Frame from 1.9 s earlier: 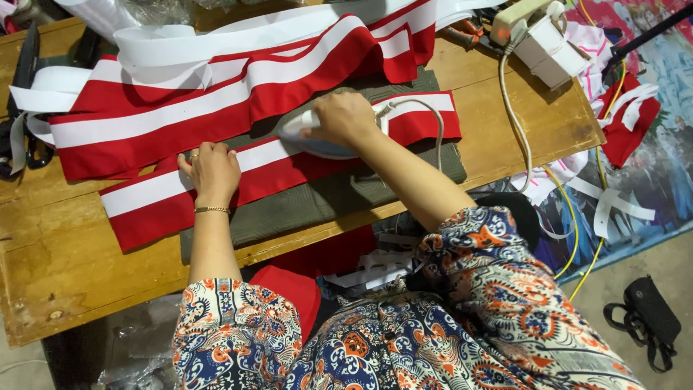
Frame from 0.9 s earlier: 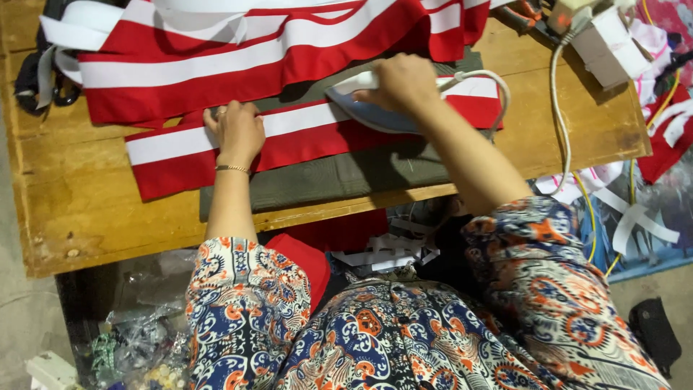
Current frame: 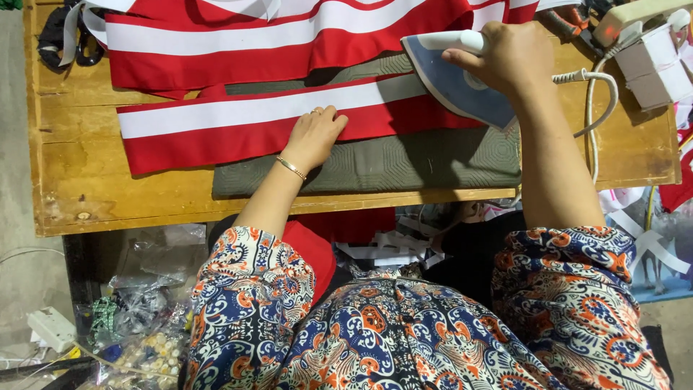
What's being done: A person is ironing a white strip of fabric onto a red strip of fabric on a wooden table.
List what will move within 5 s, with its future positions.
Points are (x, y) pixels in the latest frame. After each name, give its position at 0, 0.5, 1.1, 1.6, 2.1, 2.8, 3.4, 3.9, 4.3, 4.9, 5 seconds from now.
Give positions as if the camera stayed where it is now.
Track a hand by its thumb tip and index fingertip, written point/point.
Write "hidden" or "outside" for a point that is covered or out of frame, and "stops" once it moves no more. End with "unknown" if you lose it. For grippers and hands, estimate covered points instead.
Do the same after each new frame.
blue and white clothes iron: (468, 76) (461, 109) (350, 103) (445, 103) (365, 93) (396, 93) (402, 106) (390, 107) (423, 94) (371, 106) (374, 111)
red fabric strip with white stripe: (298, 119) (292, 120) (277, 118) (283, 118) (288, 116) (286, 117) (283, 117) (289, 114) (284, 115) (273, 117) (276, 117)
left hand: (318, 132)/(333, 129) (270, 115)/(281, 109) (216, 96)/(216, 71) (263, 96)/(262, 89) (254, 101)/(263, 93) (251, 106)/(261, 94) (276, 111)/(281, 97) (276, 110)/(283, 95) (249, 81)/(221, 67) (187, 76)/(187, 70) (198, 80)/(194, 68)
right hand: (447, 56)/(495, 48) (441, 113)/(478, 88) (320, 108)/(342, 82) (430, 107)/(464, 82) (339, 95)/(371, 74) (364, 92)/(399, 74) (382, 109)/(416, 85) (366, 115)/(398, 89) (401, 90)/(439, 68) (346, 110)/(376, 84) (349, 117)/(378, 85)

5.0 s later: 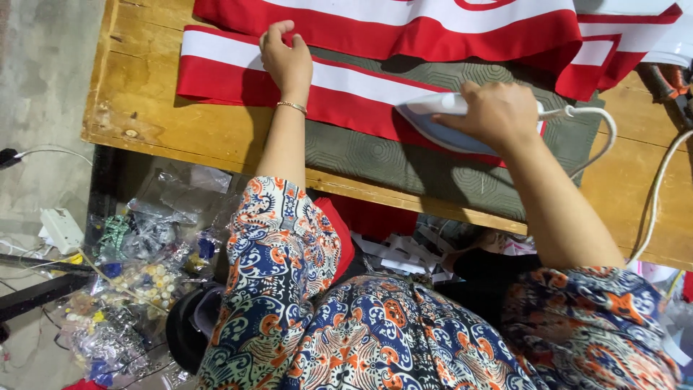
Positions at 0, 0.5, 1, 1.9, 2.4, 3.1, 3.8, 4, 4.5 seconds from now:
blue and white clothes iron: (460, 121) (464, 125) (451, 107) (528, 132) (411, 100) (635, 127) (644, 128) (634, 127) (617, 121)
left hand: (294, 39)/(295, 26) (255, 77)/(271, 37) (270, 55)/(279, 48) (334, 75)/(336, 68) (316, 72)/(328, 68) (382, 99)/(384, 87) (391, 128)/(408, 118) (403, 127)/(408, 124) (328, 87)/(315, 90)
right hand: (434, 120)/(472, 97) (440, 121)/(478, 106) (428, 102)/(465, 84) (511, 128)/(557, 116) (384, 90)/(418, 80) (644, 138)/(677, 122) (624, 153)/(654, 145) (612, 157)/(642, 162) (479, 140)/(508, 123)

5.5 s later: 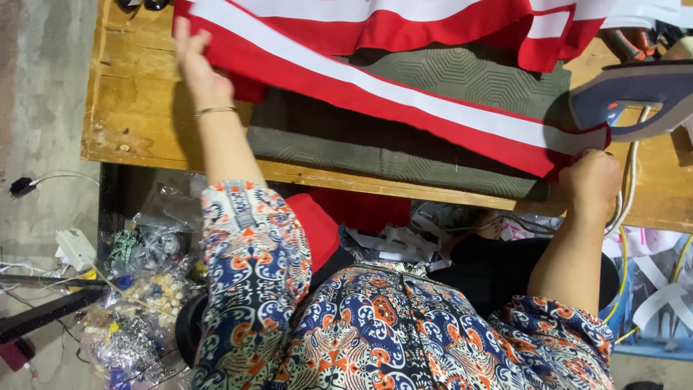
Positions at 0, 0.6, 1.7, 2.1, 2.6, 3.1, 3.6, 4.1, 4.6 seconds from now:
blue and white clothes iron: (633, 100) (633, 100) (672, 91) (652, 45) (464, 121) (385, 104) (439, 115) (338, 105) (468, 126)
red fabric strip with white stripe: (384, 100) (383, 122) (382, 110) (370, 110) (358, 109) (351, 111) (350, 105) (351, 117) (368, 110)
left hand: (210, 36)/(180, 19) (349, 101)/(367, 88) (419, 142)/(418, 112) (329, 67)/(322, 53) (335, 72)/(333, 60) (314, 70)/(304, 67) (289, 70)/(298, 51) (265, 58)/(262, 34) (291, 76)/(286, 67)
right hand: (577, 174)/(575, 162) (464, 151)/(461, 150) (663, 106)/(692, 107) (627, 43)/(689, 43) (453, 121)/(465, 91) (366, 102)/(391, 82) (427, 113)/(449, 89) (316, 100)/(332, 76) (449, 121)/(470, 101)

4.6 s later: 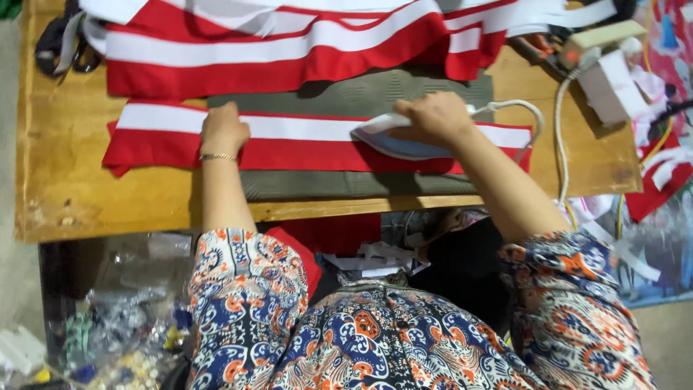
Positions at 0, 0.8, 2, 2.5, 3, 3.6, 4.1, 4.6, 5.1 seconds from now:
blue and white clothes iron: (409, 135) (425, 133) (291, 138) (347, 135) (414, 135) (299, 141) (327, 138) (352, 139) (416, 137)
red fabric strip with white stripe: (319, 142) (326, 144) (337, 147) (329, 144) (316, 147) (325, 147) (313, 144) (323, 145) (321, 145)
left hand: (239, 126)/(234, 119) (244, 129)/(237, 117) (220, 119)/(215, 106) (228, 122)/(224, 107) (240, 118)/(234, 104) (229, 111)/(225, 97) (234, 124)/(246, 104) (231, 128)/(243, 116) (236, 128)/(245, 117)
right hand: (393, 136)/(406, 115) (405, 133)/(406, 106) (263, 144)/(274, 123) (321, 131)/(344, 114) (396, 134)/(420, 116) (274, 142)/(287, 120) (305, 141)/(323, 116) (330, 139)/(347, 119) (401, 139)/(422, 117)

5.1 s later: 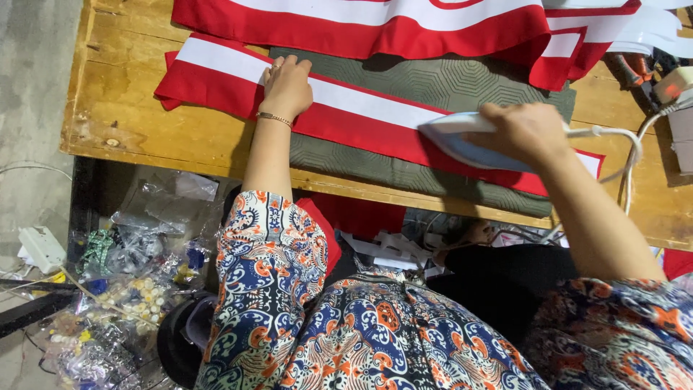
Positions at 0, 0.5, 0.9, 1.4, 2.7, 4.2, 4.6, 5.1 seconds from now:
blue and white clothes iron: (485, 141) (363, 100) (411, 119) (473, 138) (454, 134) (497, 133) (394, 110) (372, 99)
red fabric strip with white stripe: (377, 121) (384, 129) (384, 122) (369, 121) (374, 119) (386, 122) stops
left hand: (297, 82)/(308, 72) (294, 68)/(296, 49) (303, 69)/(301, 50) (315, 72)/(314, 50) (334, 89)/(334, 70) (332, 86)/(331, 66) (325, 73)/(329, 57) (298, 43)/(303, 32)
right hand: (467, 138)/(497, 121) (333, 92)/(354, 69) (390, 108)/(415, 93) (456, 135)/(485, 115) (446, 134)/(453, 107) (490, 137)/(506, 117) (371, 108)/(392, 88) (342, 91)/(364, 66)

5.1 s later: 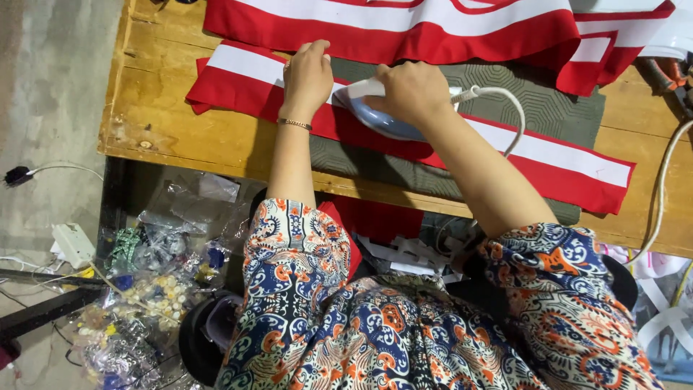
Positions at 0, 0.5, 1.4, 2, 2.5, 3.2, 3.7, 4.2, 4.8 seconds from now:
blue and white clothes iron: (392, 108) (364, 113) (522, 142) (387, 116) (568, 140) outside (681, 116) stops
red fabric strip with white stripe: (409, 128) (408, 134) (403, 126) (411, 132) (405, 125) (418, 137) (422, 138) (414, 133) (457, 146)
left hand: (323, 55)/(327, 44) (326, 54)/(332, 40) (346, 65)/(352, 52) (340, 64)/(347, 50) (364, 88)/(376, 80) (379, 101)/(382, 90) (373, 96)/(379, 89) (371, 106)/(375, 95) (380, 96)/(380, 81)
right hand: (364, 101)/(385, 77) (341, 93)/(355, 83) (500, 136)/(533, 123) (362, 107)/(381, 92) (544, 130)/(571, 113) outside outside (445, 127)/(451, 112) (615, 156)/(602, 156)

